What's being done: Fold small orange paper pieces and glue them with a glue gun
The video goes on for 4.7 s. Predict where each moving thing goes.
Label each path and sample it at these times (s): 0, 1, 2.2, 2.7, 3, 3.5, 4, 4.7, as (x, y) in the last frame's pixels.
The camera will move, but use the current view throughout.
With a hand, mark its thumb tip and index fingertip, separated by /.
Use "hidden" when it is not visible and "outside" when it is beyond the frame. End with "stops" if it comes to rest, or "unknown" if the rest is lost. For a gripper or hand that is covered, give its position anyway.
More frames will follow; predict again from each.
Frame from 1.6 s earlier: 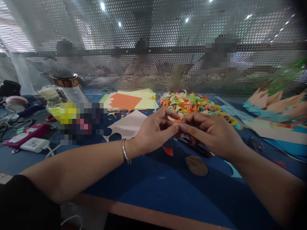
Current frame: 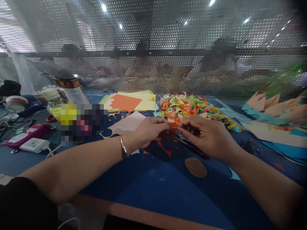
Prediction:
left hand: (172, 128)/(172, 129) (170, 128)/(171, 127) (181, 131)/(172, 131) (177, 127)/(173, 128) (178, 126)/(171, 127) (178, 126)/(167, 122) (177, 127)/(168, 122) (177, 129)/(170, 124)
right hand: (179, 129)/(180, 133) (175, 131)/(174, 130) (176, 127)/(177, 129) (177, 125)/(178, 128) (176, 126)/(177, 129) stops

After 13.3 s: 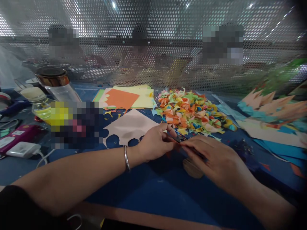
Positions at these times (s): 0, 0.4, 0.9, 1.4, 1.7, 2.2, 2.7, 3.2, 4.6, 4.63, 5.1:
small folded orange paper piece: (177, 145) (178, 146) (183, 144) (182, 144) (182, 145) (183, 146) (183, 147) (184, 146) (182, 142) stops
left hand: (181, 148)/(175, 138) (178, 148)/(178, 143) (184, 147)/(180, 145) (184, 149)/(179, 147) (184, 150)/(178, 150) (186, 152)/(180, 151) (183, 155)/(180, 153) (187, 152)/(182, 151) (184, 140)/(181, 139) stops
right hand: (186, 149)/(181, 147) (187, 149)/(180, 149) (190, 149)/(184, 150) (190, 147)/(187, 151) (190, 147)/(188, 151) (190, 148)/(189, 154) (189, 150)/(189, 156) (191, 148)/(191, 155) (188, 148)/(189, 151) stops

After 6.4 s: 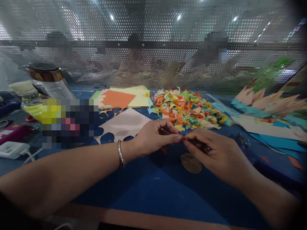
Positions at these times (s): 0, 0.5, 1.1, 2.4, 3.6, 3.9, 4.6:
left hand: (191, 141)/(176, 136) (191, 143)/(176, 137) (187, 145)/(177, 132) (188, 142)/(177, 126) (189, 144)/(176, 128) (190, 146)/(174, 131) (181, 141)/(176, 134)

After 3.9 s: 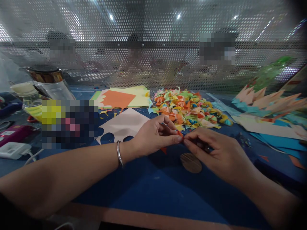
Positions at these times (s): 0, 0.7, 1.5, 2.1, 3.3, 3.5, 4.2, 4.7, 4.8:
left hand: (189, 145)/(173, 131) (180, 141)/(175, 134) (177, 139)/(172, 135) (175, 137)/(170, 133) (174, 138)/(171, 134) (174, 138)/(171, 134) (174, 140)/(175, 137) (174, 140)/(177, 141) (175, 141)/(177, 140)

